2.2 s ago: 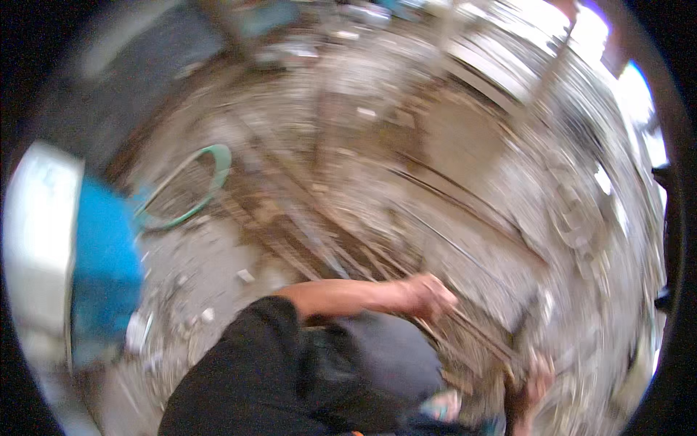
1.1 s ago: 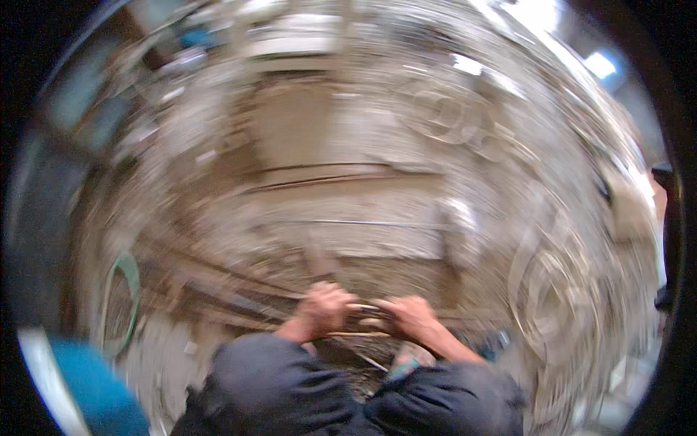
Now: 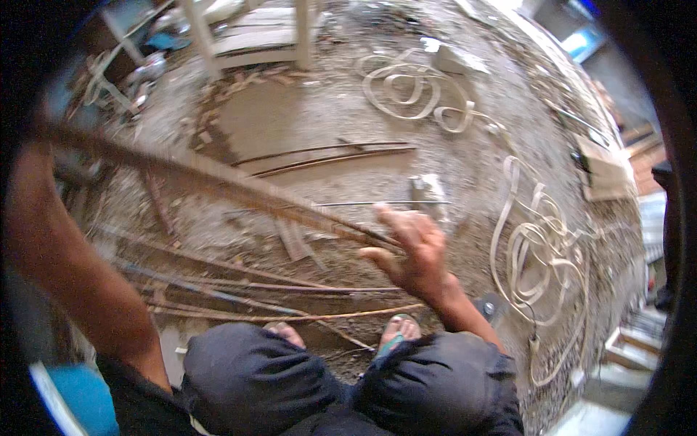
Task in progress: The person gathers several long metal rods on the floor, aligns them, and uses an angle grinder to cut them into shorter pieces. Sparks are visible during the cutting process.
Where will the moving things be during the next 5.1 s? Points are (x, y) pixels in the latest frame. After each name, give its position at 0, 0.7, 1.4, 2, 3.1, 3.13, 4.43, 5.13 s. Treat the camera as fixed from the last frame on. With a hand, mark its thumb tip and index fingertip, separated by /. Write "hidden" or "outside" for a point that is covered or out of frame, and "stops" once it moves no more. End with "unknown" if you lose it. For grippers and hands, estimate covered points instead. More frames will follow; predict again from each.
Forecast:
bunch of long rusty rods: (229, 185) (356, 185) (375, 223) (307, 228) (315, 223) stops
right hand: (367, 255)/(379, 209) (401, 263)/(411, 239) (398, 295)/(406, 273) (422, 233)/(415, 214) (412, 201)/(407, 209) (412, 201)/(407, 208) (400, 233)/(402, 228) (400, 314)/(400, 305)

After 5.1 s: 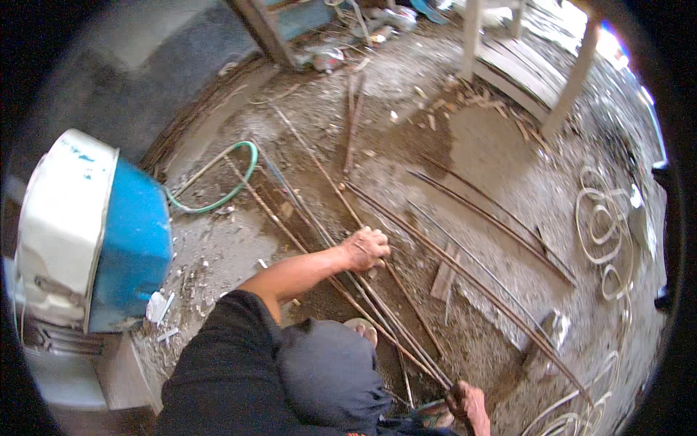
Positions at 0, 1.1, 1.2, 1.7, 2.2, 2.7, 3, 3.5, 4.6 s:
bunch of long rusty rods: (463, 272) (463, 272) (463, 272) (463, 272) (463, 272) (463, 272) (463, 272) (463, 272) (514, 322)
long rusty rod: (394, 322) (461, 278) (464, 283) (440, 258) (509, 222) (478, 317) (463, 298) (460, 287) (502, 324)
left hand: (382, 269)/(383, 255) (359, 181)/(361, 170) (351, 139)/(343, 120) (443, 86)/(494, 149) (553, 221)/(531, 213) (477, 328)/(473, 312) (451, 298)/(452, 287) (444, 277)/(444, 274) (439, 272)/(449, 246)
right hand: (449, 398)/(456, 393) (533, 404)/(542, 412) (520, 396)/(530, 408) (437, 354)/(438, 355) (581, 373)/(613, 367) (553, 391)/(557, 391) (546, 391)/(551, 395) (541, 377)/(546, 379) (541, 365)/(546, 369)

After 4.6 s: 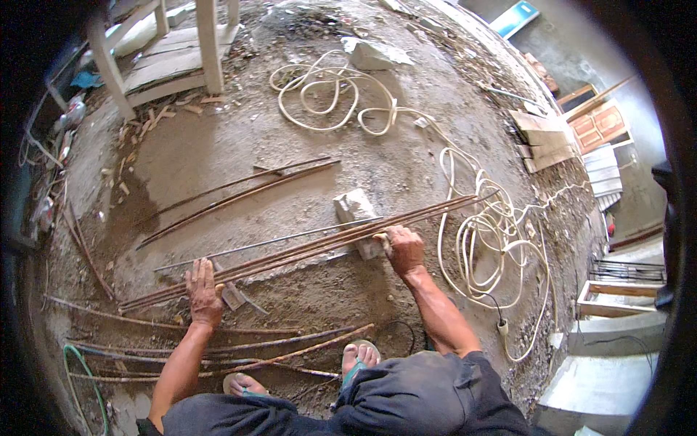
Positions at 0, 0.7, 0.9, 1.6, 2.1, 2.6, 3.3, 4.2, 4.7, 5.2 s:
bunch of long rusty rods: (305, 249) (277, 259) (279, 257) (252, 264) (236, 272) (231, 272) (242, 274) (288, 263) (304, 246) (314, 252)
long rusty rod: (305, 257) (278, 266) (281, 264) (253, 271) hidden hidden hidden hidden hidden hidden
thin gray metal rod: (267, 241) (267, 241) (267, 241) (253, 240) (244, 239) (233, 267) (245, 275) (255, 278) (269, 264) (285, 265)
left hand: (222, 285)/(207, 262) (231, 282)/(215, 250) (222, 280)/(215, 251) (229, 271)/(228, 256) (239, 277)/(225, 247) (229, 287)/(208, 254) (224, 289)/(210, 279) (215, 293)/(196, 286) (238, 276)/(217, 273) (272, 275)/(244, 272)
right hand: (377, 237)/(386, 234) (379, 237)/(390, 227) (379, 236)/(390, 227) (335, 229)/(335, 223) (298, 225)/(305, 225) (262, 253)/(267, 251) (261, 266)/(265, 261) (274, 270)/(271, 256) (303, 252)/(303, 244) (330, 251)/(328, 243)

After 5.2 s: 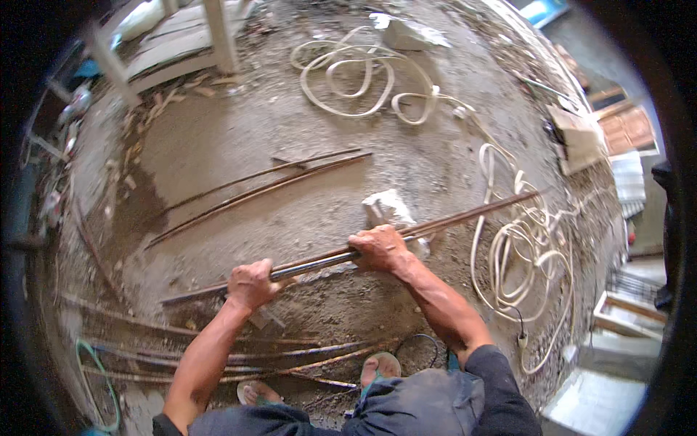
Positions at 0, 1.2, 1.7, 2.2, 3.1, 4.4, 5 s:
bunch of long rusty rods: (343, 254) (337, 247) (343, 241) (333, 243) (323, 231) stops
long rusty rod: hidden hidden hidden hidden (208, 375) (209, 346) (202, 351)
left hand: (297, 282)/(266, 277) (293, 270)/(281, 263) (288, 272)/(282, 264) (284, 271)/(275, 256) (214, 327)/(212, 323) (191, 362)/(178, 353) (192, 362)/(180, 356)
right hand: (360, 255)/(359, 246) (341, 299)/(333, 292) (364, 335)/(357, 328) (368, 345)/(364, 338) (356, 337)/(348, 331) (373, 303)/(384, 300) (386, 298)/(397, 300)

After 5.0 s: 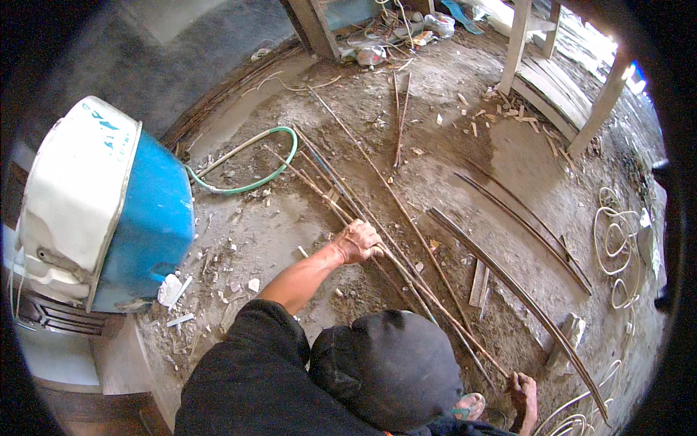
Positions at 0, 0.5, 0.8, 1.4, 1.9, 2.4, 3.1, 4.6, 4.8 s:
bunch of long rusty rods: (523, 296) (523, 296) (523, 296) (523, 296) (523, 296) (523, 296) (523, 296) (530, 319) (531, 318)
long rusty rod: (394, 262) (385, 284) (395, 295) (473, 323) (547, 353) (530, 297) (527, 284) (547, 319) (546, 319)
left hand: (381, 257)/(377, 243) (392, 244)/(391, 235) (385, 245)/(386, 237) (448, 294)/(452, 291) (454, 279)/(457, 256) (499, 275)/(494, 268) (498, 263)/(492, 256) (483, 250)/(475, 248) (483, 250)/(476, 248)
right hand: (513, 375)/(512, 384) (501, 384)/(501, 383) (493, 379)/(496, 381) (501, 351)/(512, 340) (554, 373)/(560, 369) (585, 377)/(588, 379) (576, 345)/(580, 347) (575, 367)/(582, 356) (574, 365)/(580, 358)

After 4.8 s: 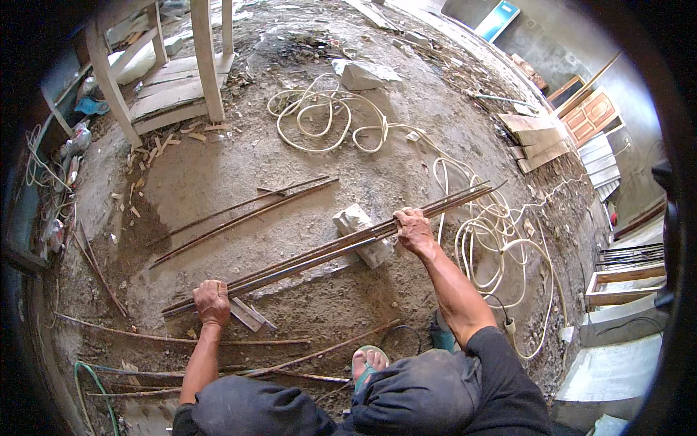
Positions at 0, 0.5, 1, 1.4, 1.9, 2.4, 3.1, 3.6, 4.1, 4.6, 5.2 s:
teal angle grinder: (441, 334) (441, 334) (441, 334) (441, 334) (441, 334) (441, 334) (441, 334) (441, 334) (441, 334) (443, 336) (434, 288)
left hand: (224, 283)/(220, 288) (225, 285)/(220, 285) (223, 282)/(221, 288) (221, 278)/(219, 288) (220, 278)/(218, 290) (221, 280)/(218, 291) (223, 281)/(220, 290) (221, 283)/(216, 287) (184, 289)/(182, 287) (242, 284)/(241, 279) (422, 319)/(412, 312)
right hand: (398, 225)/(396, 216) (404, 235)/(406, 218) (409, 240)/(412, 243) (411, 215)/(404, 224) (405, 215)/(402, 218) (407, 217)/(403, 221) (405, 225)/(399, 233) (409, 229)/(405, 238) (467, 300)/(478, 293) (431, 369)/(452, 348) (424, 339)/(423, 321)

